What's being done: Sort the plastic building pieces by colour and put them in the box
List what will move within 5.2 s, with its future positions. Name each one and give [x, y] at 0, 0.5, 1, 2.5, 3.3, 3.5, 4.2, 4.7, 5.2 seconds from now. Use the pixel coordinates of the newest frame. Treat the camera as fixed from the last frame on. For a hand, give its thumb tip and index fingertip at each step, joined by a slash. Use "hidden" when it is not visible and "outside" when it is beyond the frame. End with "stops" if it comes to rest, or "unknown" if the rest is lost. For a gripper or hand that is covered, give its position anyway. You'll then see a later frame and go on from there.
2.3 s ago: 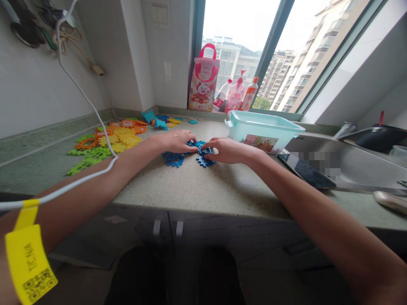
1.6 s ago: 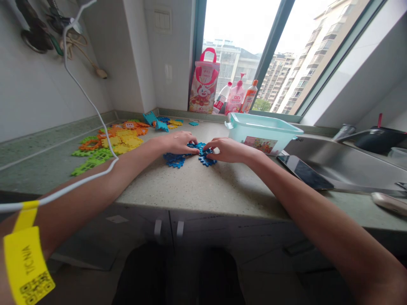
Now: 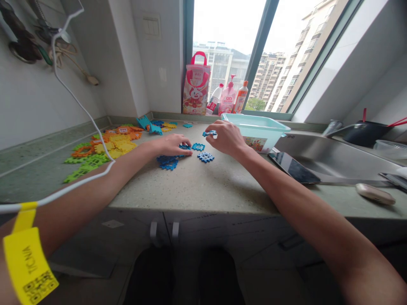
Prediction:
blue plastic building piece: [210, 133] [216, 125] [227, 120] hidden hidden hidden hidden hidden hidden
blue square building piece: [185, 147] [185, 147] [185, 147] [185, 147] [185, 148] [186, 147] [186, 147] [192, 151] [199, 152]
left hand: [193, 154]/[192, 148] [193, 154]/[192, 148] [193, 154]/[191, 148] [193, 154]/[192, 148] [193, 155]/[192, 149] [194, 155]/[192, 149] [193, 155]/[191, 149] [196, 157]/[198, 143] [183, 161]/[168, 158]
right hand: [209, 135]/[206, 133] [216, 126]/[212, 124] [226, 122]/[226, 120] [196, 161]/[194, 156] [200, 156]/[198, 152] [204, 152]/[199, 146] [233, 118]/[236, 122] [202, 143]/[196, 139] [196, 158]/[192, 153]

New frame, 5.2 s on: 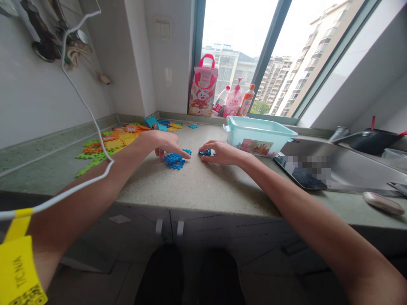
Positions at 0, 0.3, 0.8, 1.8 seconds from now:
blue square building piece: [205, 152] [207, 152] [210, 151] [235, 117]
small pile of blue building pieces: [176, 159] [187, 159] stops
left hand: [189, 161]/[174, 158] [198, 162]/[188, 156] [201, 161]/[196, 148] [201, 161]/[194, 150]
right hand: [202, 159]/[198, 153] [204, 157]/[201, 153] [207, 156]/[202, 150] [229, 121]/[230, 111]

